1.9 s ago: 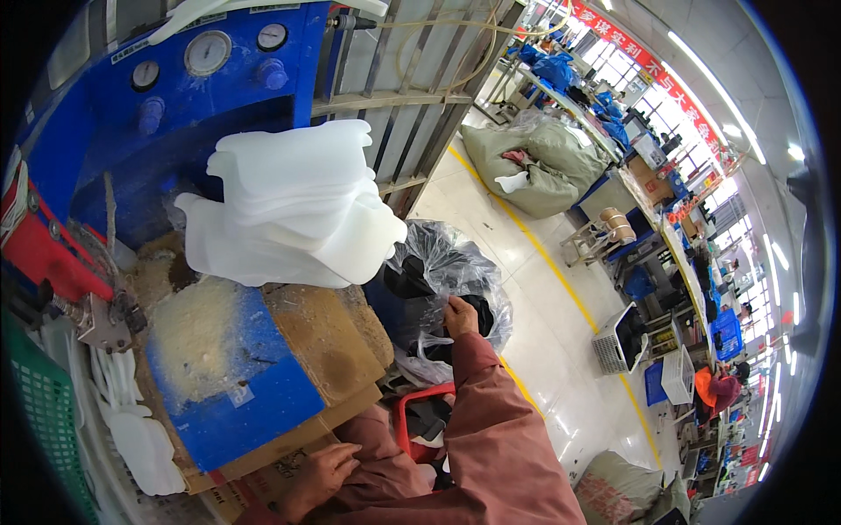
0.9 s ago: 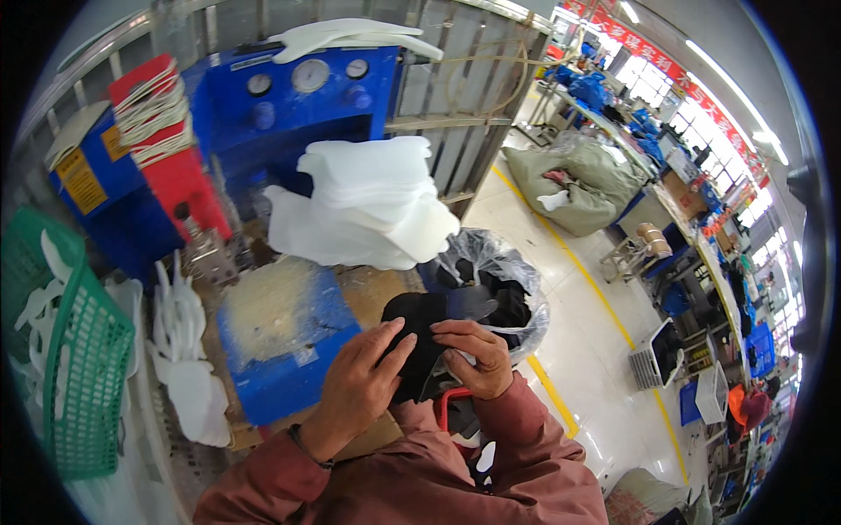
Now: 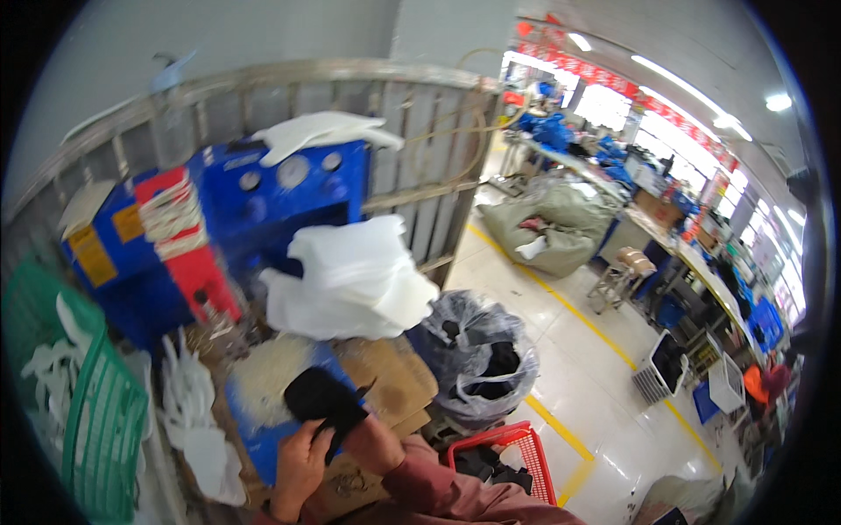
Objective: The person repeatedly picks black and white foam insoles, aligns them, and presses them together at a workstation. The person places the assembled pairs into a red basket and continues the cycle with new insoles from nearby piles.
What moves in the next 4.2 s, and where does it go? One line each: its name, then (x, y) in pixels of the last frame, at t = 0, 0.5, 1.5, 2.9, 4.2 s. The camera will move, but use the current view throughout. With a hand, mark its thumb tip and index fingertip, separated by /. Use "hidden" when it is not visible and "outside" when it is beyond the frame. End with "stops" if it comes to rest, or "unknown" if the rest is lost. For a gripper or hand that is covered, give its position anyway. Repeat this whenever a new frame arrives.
black fabric piece: (325, 400) (333, 398) (270, 390) (267, 375) (291, 396)
left hand: (330, 433)/(326, 424) (363, 463)/(355, 433) (306, 431)/(297, 408) (291, 414)/(291, 395) (318, 449)/(319, 424)
right hand: (362, 408)/(333, 397) (370, 379)/(321, 380) (304, 362)/(259, 367) (294, 334)/(249, 344) (322, 359)/(274, 369)

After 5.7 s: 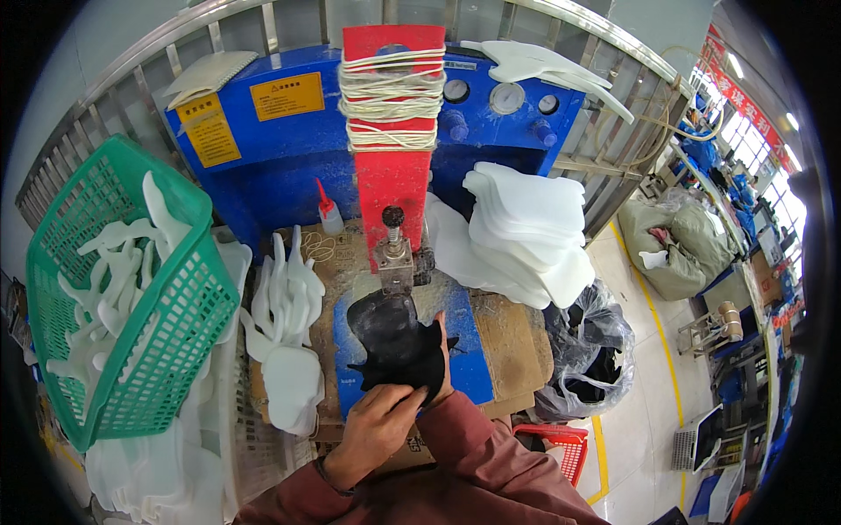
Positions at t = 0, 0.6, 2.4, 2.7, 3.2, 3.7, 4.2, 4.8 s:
black fabric piece: (398, 345) (413, 324) (441, 419) (444, 421) (439, 403) (445, 401) (442, 407) (458, 412)
white foam pad: (292, 385) (292, 385) (431, 388) (427, 389) (411, 391) (408, 368) (410, 373) (436, 378)
left hand: (415, 408)/(426, 390) (285, 378)/(282, 359) (410, 367)/(409, 358) (408, 364)/(409, 349) (397, 359)/(401, 341) (434, 424)/(455, 415) (418, 398)/(431, 370) (414, 389)/(418, 365)
right hand: (437, 312)/(382, 311) (449, 274)/(397, 262) (474, 365)/(418, 361) (468, 370)/(416, 364) (452, 374)/(409, 365) (457, 368)/(413, 363) (447, 372)/(409, 362) (480, 366)/(429, 352)

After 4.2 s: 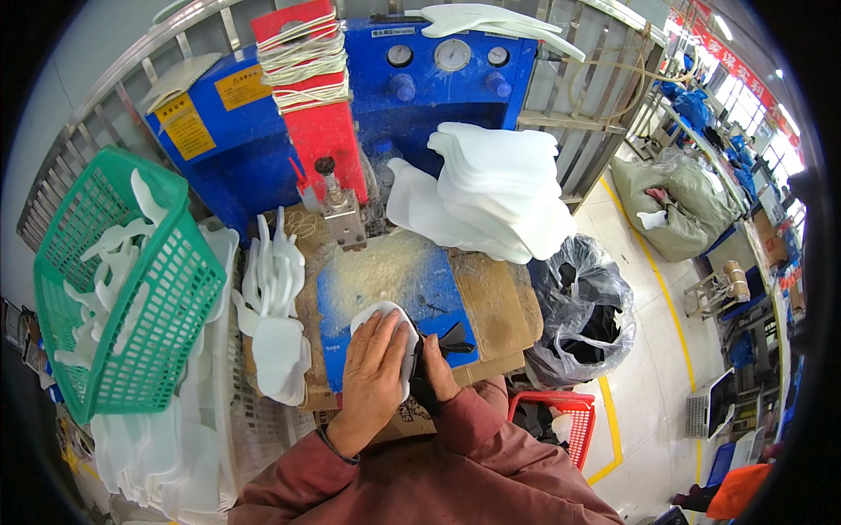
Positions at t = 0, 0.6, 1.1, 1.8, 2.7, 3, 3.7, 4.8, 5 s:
black fabric piece: (422, 367) (440, 373) (441, 381) (449, 382) (429, 356) (481, 358) (519, 440) hidden hidden
white foam pad: (388, 333) (413, 336) (419, 343) (423, 343) (396, 310) (457, 307) (536, 430) hidden hidden
left hand: (394, 357)/(403, 327) (389, 348)/(389, 322) (382, 347)/(382, 351) (386, 346)/(388, 345) (430, 327)/(411, 278) (496, 386)/(482, 339) (484, 409)/(492, 395) (473, 412)/(477, 398) (478, 413)/(481, 400)
right hand: (426, 331)/(391, 326) (455, 322)/(407, 313) (472, 325)/(411, 319) (476, 325)/(413, 320) (424, 325)/(389, 329) (487, 336)/(456, 339) (547, 438)/(539, 433) (580, 347)/(597, 331) (574, 344)/(590, 329)

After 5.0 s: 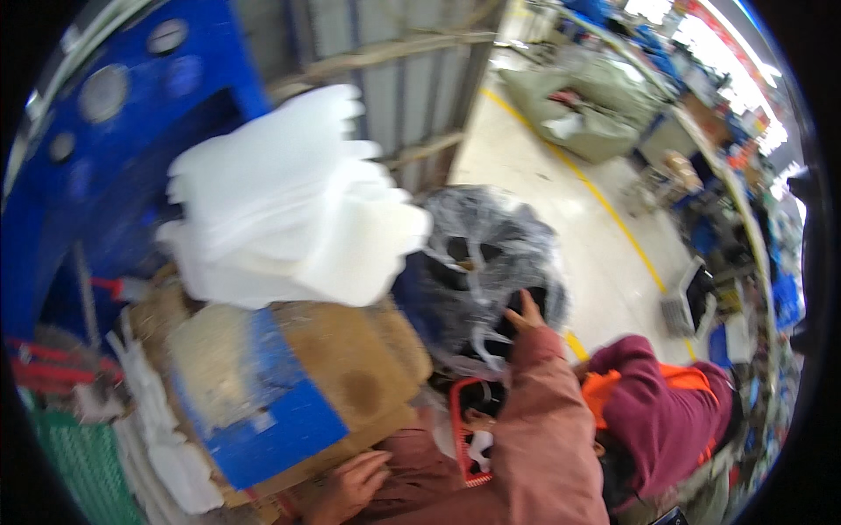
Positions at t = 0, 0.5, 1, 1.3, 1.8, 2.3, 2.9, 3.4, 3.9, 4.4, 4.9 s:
stack of black fabric pieces: hidden (531, 305) (399, 361) (358, 369) (347, 385) (352, 387) stops
black fabric piece: hidden hidden hidden hidden (347, 381) (328, 433) (256, 453) (329, 520) (229, 445) (206, 413) (195, 396)
left hand: (384, 475)/(385, 456) (392, 477)/(395, 458) (385, 495)/(390, 474) (349, 493)/(350, 474) (311, 442)/(303, 416) (293, 423)/(300, 403) (287, 516)/(282, 500) outside (279, 516)/(252, 503) (248, 478)/(241, 471) (223, 453)/(218, 442)
right hand: (502, 313)/(518, 286) (542, 304)/(544, 294) (437, 380)/(430, 352) (404, 400)/(379, 373) (394, 365)/(388, 347) (330, 392)/(315, 373) (310, 454)/(275, 438) outside/(307, 500) (278, 397)/(215, 401) (240, 363)/(189, 365) (220, 323)/(167, 338)

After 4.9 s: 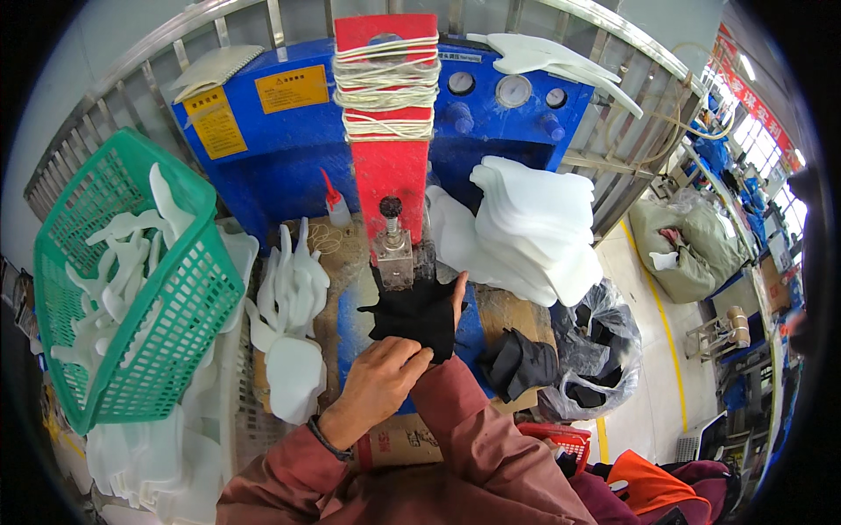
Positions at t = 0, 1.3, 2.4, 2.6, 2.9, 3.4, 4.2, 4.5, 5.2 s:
black fabric piece: (414, 312) (391, 322) (438, 334) (445, 327) (441, 322) (420, 326) (416, 312) (422, 318) (426, 366)
left hand: (417, 366)/(428, 352) (399, 383)/(412, 369) (430, 403)/(447, 390) (434, 395)/(451, 382) (431, 386)/(445, 373) (418, 386)/(431, 375) (300, 372)/(298, 350) (301, 365)/(305, 344) (290, 351)/(292, 343)
right hand: (464, 274)/(404, 260) (432, 284)/(377, 284) (486, 301)/(425, 289) (493, 295)/(434, 282) (489, 286)/(430, 278) (468, 288)/(403, 287) (455, 264)/(399, 253) (465, 271)/(408, 263) (473, 335)/(415, 327)

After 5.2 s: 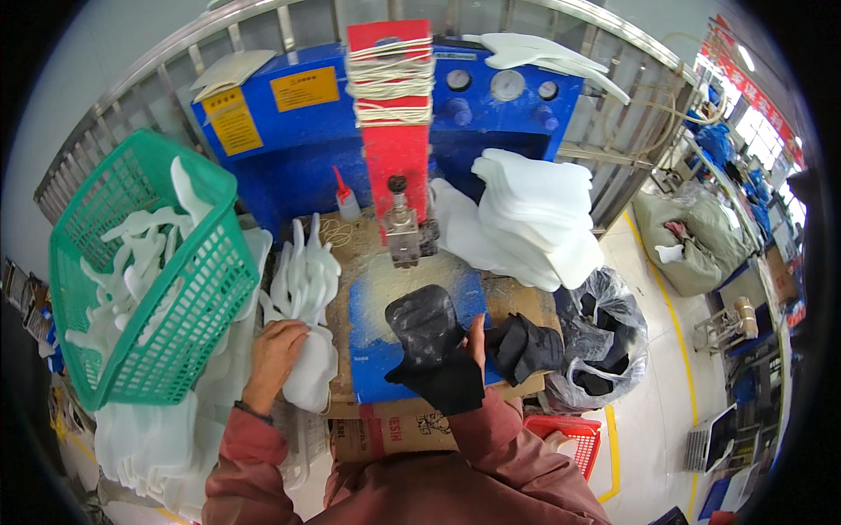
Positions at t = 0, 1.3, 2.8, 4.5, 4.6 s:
black fabric piece: (434, 346) (443, 387) (437, 381) (465, 404) (466, 403)
white foam pad: (307, 366) (427, 371) (420, 364) (434, 368) (435, 368)
left hand: (303, 336)/(305, 328) (404, 339)/(406, 326) (415, 389)/(430, 369) (408, 361)/(404, 366) (410, 361)/(405, 366)
right hand: (478, 316)/(422, 309) (463, 353)/(414, 350) (452, 356)/(413, 352) (498, 351)/(439, 343) (498, 351)/(439, 344)

